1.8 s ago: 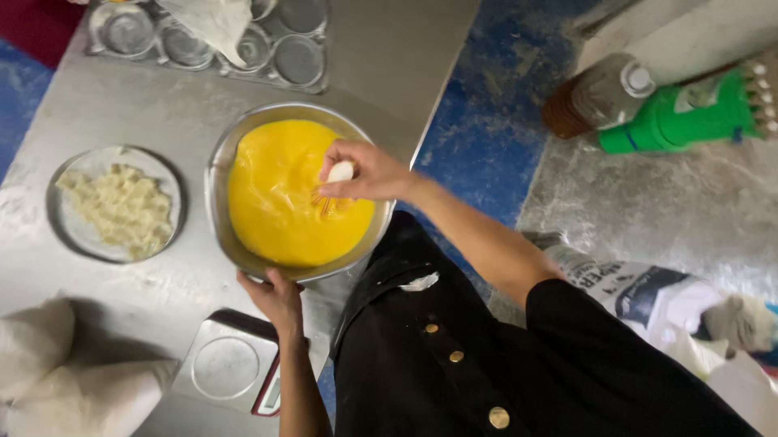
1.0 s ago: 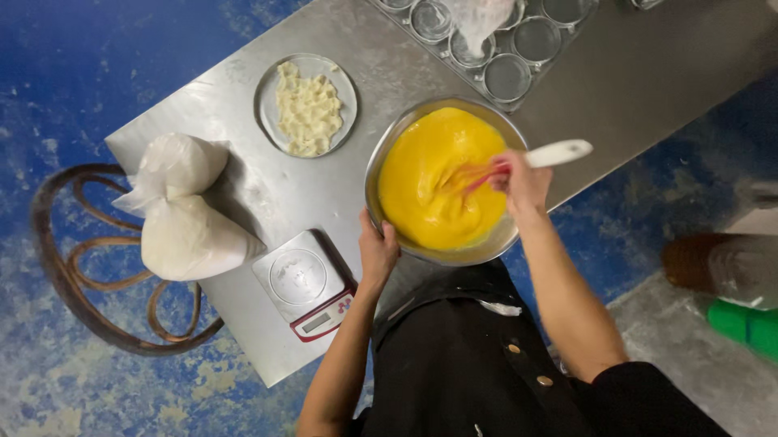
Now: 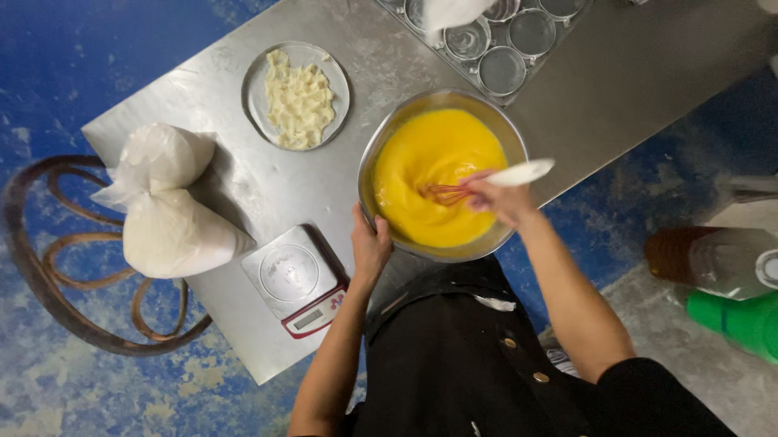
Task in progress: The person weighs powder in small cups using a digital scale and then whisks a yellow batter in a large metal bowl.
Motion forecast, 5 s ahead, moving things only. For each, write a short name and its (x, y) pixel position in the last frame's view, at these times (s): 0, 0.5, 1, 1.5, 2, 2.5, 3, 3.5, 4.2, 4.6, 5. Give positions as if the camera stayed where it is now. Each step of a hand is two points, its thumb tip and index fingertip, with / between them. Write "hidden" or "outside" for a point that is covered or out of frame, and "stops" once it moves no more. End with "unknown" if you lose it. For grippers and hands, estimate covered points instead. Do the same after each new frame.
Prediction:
red whisk with white handle: (477, 185) (472, 173) (492, 171) (511, 159) (505, 169) (502, 170) (501, 176) (496, 173) (493, 172) (498, 184) (506, 184)
right hand: (477, 182)/(477, 178) (483, 163)/(483, 158) (536, 151)/(520, 156) (531, 147)/(526, 150) (522, 163)/(516, 161) (515, 165)/(512, 163) (515, 171)/(513, 168) (510, 169)/(506, 163) (530, 162)/(525, 159) (516, 176)/(510, 174) (529, 167)/(525, 168)

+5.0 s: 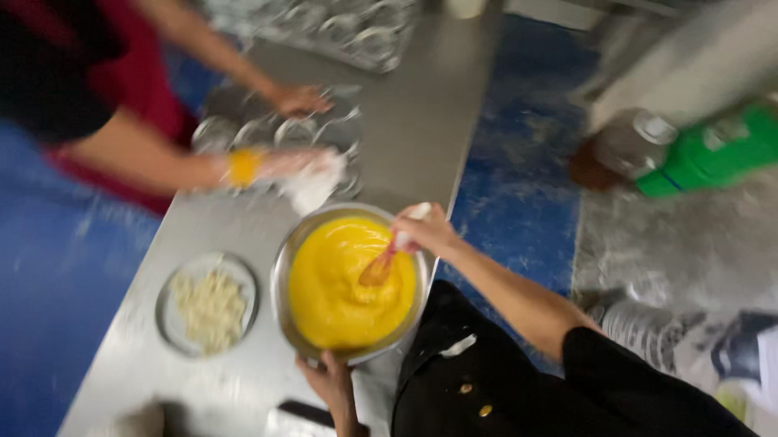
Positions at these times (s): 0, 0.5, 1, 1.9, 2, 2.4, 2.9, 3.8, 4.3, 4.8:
red whisk with white handle: (391, 249) (390, 250) (392, 230) (374, 241) (391, 247) (402, 223) (402, 225) (397, 238) (395, 235) (410, 235)
left hand: (327, 350)/(301, 345) (325, 347)/(301, 342) (323, 351)/(299, 343) (325, 337)/(325, 340) (331, 338)/(330, 337) (329, 347)/(304, 341) (330, 345)/(304, 341) (327, 347)/(303, 340) (324, 351)/(300, 344) (349, 356)/(337, 354)
right hand: (395, 225)/(395, 227) (397, 226)/(396, 229) (406, 208)/(403, 212) (390, 235)/(380, 231) (402, 236)/(394, 234) (411, 225)/(405, 226) (402, 224)/(398, 226) (414, 223)/(409, 225) (414, 219)/(408, 220) (427, 212)/(422, 217)

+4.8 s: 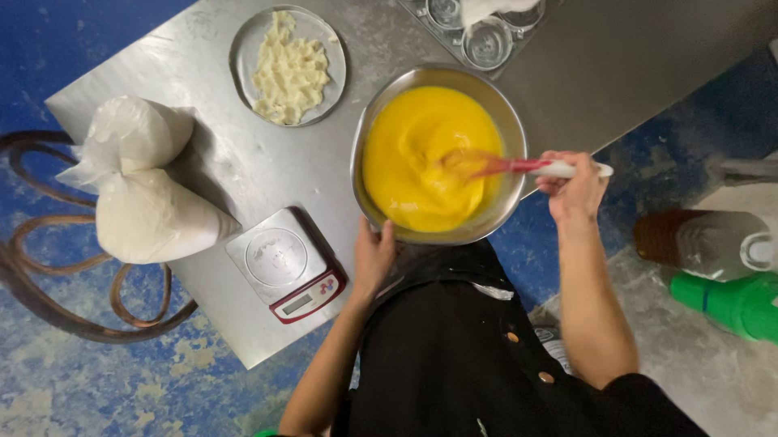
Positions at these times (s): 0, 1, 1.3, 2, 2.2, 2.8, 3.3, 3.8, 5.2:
red whisk with white handle: (523, 165) (493, 154) (491, 160) (498, 172) (488, 162) (497, 150) (528, 162) (498, 214) (466, 191)
left hand: (386, 219)/(374, 210) (377, 208)/(370, 193) (378, 206)/(370, 192) (375, 211)/(370, 195) (377, 208)/(371, 192) (375, 210)/(370, 193) (375, 209)/(371, 193) (374, 205)/(366, 192) (372, 198)/(368, 187)
right hand: (561, 159)/(552, 159) (524, 148)/(518, 144) (517, 156)/(513, 152) (536, 149)/(526, 146) (525, 155)/(517, 150) (532, 134)/(522, 130) (562, 159)/(552, 155) (529, 213)/(519, 211) (482, 184)/(476, 176)

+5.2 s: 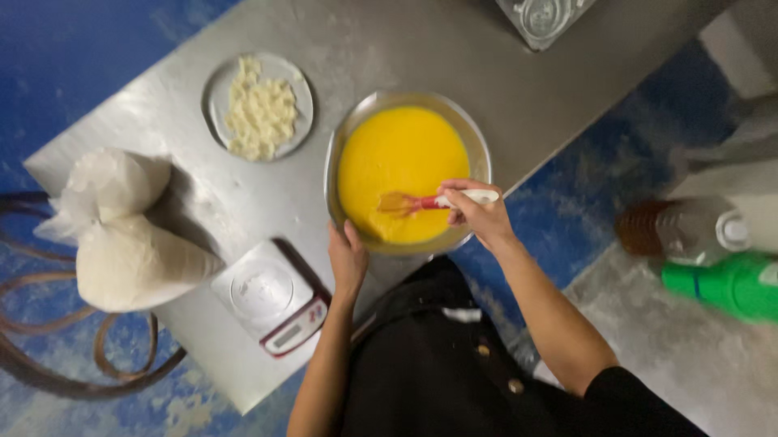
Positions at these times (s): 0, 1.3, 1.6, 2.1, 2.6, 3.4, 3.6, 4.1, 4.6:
large metal mixing bowl: (408, 172) (407, 175) (409, 172) (409, 176) (400, 193) (398, 213) stops
red whisk with white handle: (435, 202) (461, 177) (443, 177) (463, 187) (473, 197) (429, 215) (445, 196) (437, 219) (463, 207)
left hand: (348, 221)/(343, 211) (348, 225)/(343, 216) (349, 225)/(343, 211) (359, 235)/(349, 210) (355, 251)/(343, 225) (348, 268)/(337, 239) stops
right hand: (449, 193)/(443, 187) (490, 156)/(484, 158) (472, 160)/(466, 161) (493, 175)/(489, 175) (494, 185)/(488, 186) (455, 193)/(450, 194) (461, 182)/(457, 184) (454, 207)/(452, 204) (478, 200)/(476, 197)

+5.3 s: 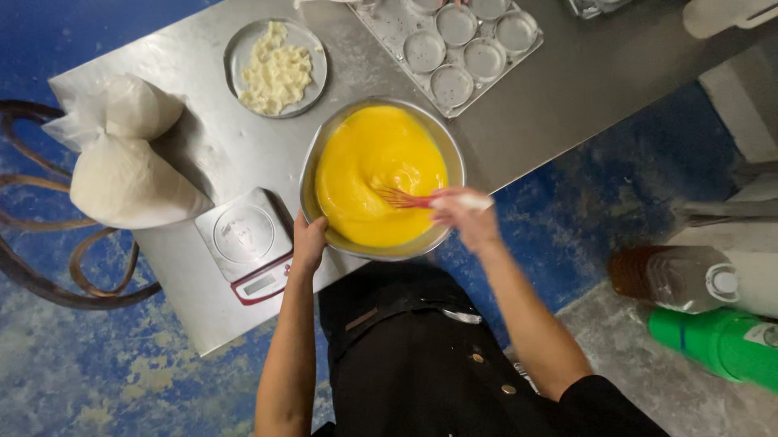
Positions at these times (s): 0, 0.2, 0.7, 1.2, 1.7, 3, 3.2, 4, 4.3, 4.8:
red whisk with white handle: (428, 202) (449, 183) (440, 182) (428, 171) (432, 179) (437, 173) (411, 183) (462, 166) (454, 204) (451, 230)
left hand: (324, 221)/(322, 204) (324, 221)/(323, 202) (324, 225)/(321, 202) (320, 217)/(318, 189) stops
right hand: (443, 197)/(443, 191) (469, 176)/(464, 174) (448, 175)/(446, 171) (453, 164)/(448, 163) (444, 168)/(442, 165) (445, 159)/(442, 161) (438, 164)/(433, 164) (484, 158)/(480, 158) (476, 194)/(472, 194) (479, 213)/(472, 215)

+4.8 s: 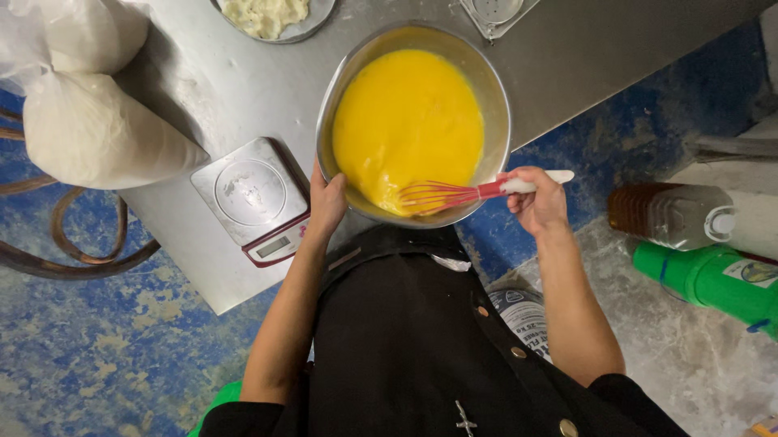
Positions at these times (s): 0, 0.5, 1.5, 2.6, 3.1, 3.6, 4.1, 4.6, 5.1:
red whisk with white handle: (489, 191) (517, 169) (490, 116) (469, 133) (472, 121) (488, 140) (458, 127) (499, 123) (485, 135)
left hand: (343, 176)/(333, 139) (343, 177)/(335, 138) (339, 165)/(335, 145) (338, 159)/(334, 140) stops
right hand: (525, 173)/(515, 174) (560, 158)/(549, 160) (506, 107)/(503, 106) (493, 121)/(493, 115) (508, 115)/(505, 113) (497, 128)/(494, 127) (492, 121)/(491, 117) (517, 117)/(514, 114) (501, 125)/(494, 122)

